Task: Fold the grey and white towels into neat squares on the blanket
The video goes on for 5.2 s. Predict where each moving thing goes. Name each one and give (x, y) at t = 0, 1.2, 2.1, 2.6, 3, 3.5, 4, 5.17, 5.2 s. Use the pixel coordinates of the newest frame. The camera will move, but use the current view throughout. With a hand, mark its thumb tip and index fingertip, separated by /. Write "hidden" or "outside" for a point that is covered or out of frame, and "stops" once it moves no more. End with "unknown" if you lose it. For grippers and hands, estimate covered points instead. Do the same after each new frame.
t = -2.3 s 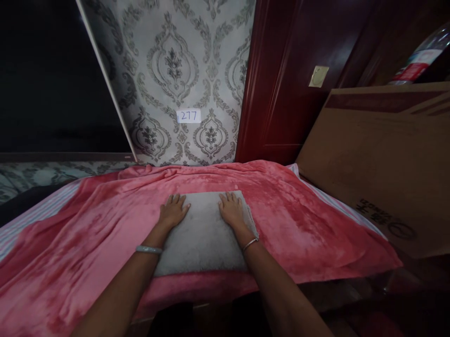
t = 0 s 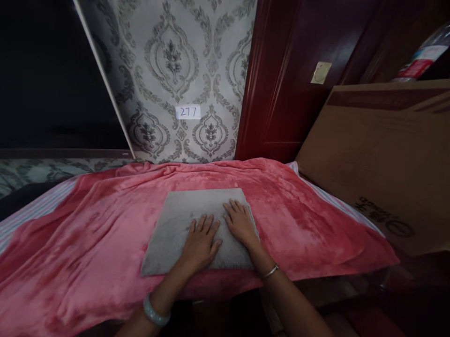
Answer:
left hand: (218, 241)/(220, 223) (178, 235)/(176, 224) (211, 222)/(212, 208) (182, 221)/(180, 207) (171, 221)/(169, 208) (198, 209)/(197, 196) (207, 208)/(205, 198) (205, 200)/(203, 191) (203, 199)/(201, 191)
right hand: (226, 216)/(223, 204) (226, 216)/(223, 205) (225, 216)/(223, 205) (225, 216)/(223, 205) (225, 216)/(223, 205) (225, 215)/(223, 205) (225, 214)/(223, 203) (219, 204)/(218, 196) (219, 203)/(218, 196)

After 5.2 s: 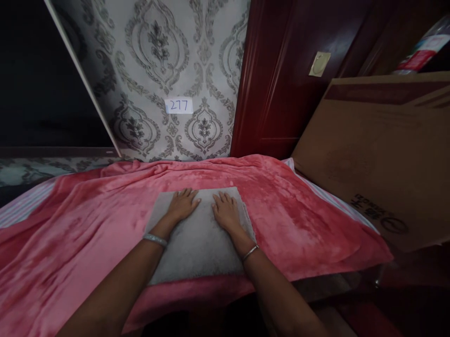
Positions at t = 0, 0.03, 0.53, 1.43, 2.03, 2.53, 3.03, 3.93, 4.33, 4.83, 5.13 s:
left hand: (199, 200)/(198, 191) (197, 199)/(195, 191) (174, 200)/(170, 193) (186, 205)/(183, 197) stops
right hand: (214, 204)/(214, 196) (214, 204)/(214, 196) (214, 205)/(214, 196) (206, 212)/(202, 201) (220, 204)/(224, 196) (213, 206)/(214, 194) (212, 206)/(216, 195) (217, 200)/(222, 192) (219, 200)/(225, 193) (212, 213)/(213, 201) (200, 224)/(200, 208)

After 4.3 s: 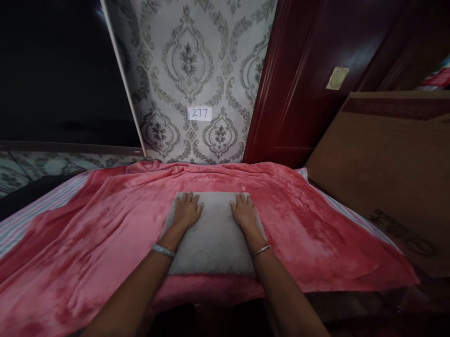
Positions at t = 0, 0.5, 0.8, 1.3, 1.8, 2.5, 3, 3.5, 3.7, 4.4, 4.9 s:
left hand: (201, 204)/(198, 197) (200, 204)/(198, 197) (200, 204)/(198, 196) (200, 204)/(198, 196) (197, 204)/(201, 202) (197, 223)/(200, 210) stops
right hand: (232, 202)/(237, 196) (225, 214)/(226, 203) (214, 222)/(214, 208) (232, 218)/(234, 206) (232, 218)/(233, 206) (232, 219)/(234, 206) (222, 223)/(221, 211) (209, 233)/(210, 217) (214, 235)/(214, 219) (240, 236)/(241, 221) (216, 253)/(213, 232)

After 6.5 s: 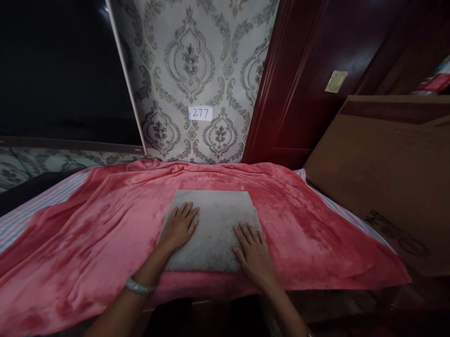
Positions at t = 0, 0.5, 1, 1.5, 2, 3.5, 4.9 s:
right hand: (234, 246)/(234, 228) (228, 265)/(228, 235) (214, 255)/(212, 231) (209, 238)/(206, 220) (214, 219)/(213, 206) (235, 236)/(235, 222) (210, 209)/(209, 198)

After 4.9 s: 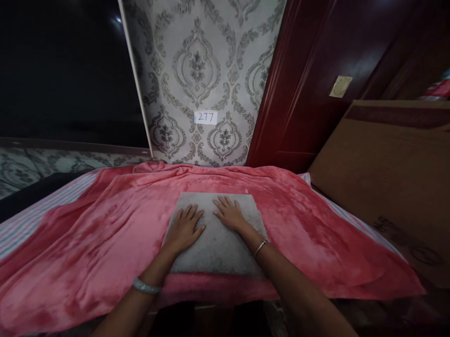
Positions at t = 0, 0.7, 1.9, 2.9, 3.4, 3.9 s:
grey towel: (214, 230) (214, 230) (214, 230) (214, 230) (216, 229) (224, 237)
left hand: (203, 226)/(203, 211) (203, 226)/(203, 212) (196, 195)/(194, 191) (181, 221)/(181, 219) (181, 220)/(185, 223) (189, 233)/(193, 231)
right hand: (214, 211)/(213, 201) (226, 201)/(228, 194) (228, 203)/(230, 196) (234, 211)/(234, 202) (258, 231)/(262, 216) (284, 227)/(277, 221)

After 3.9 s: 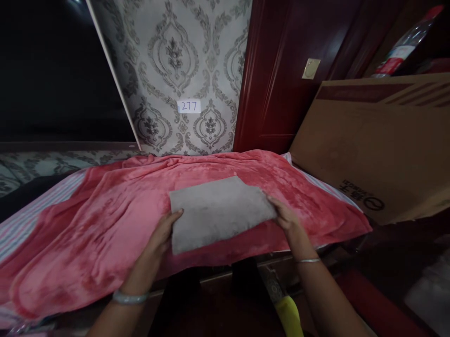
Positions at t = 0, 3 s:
grey towel: (217, 212) outside
left hand: (185, 212)/(188, 211) outside

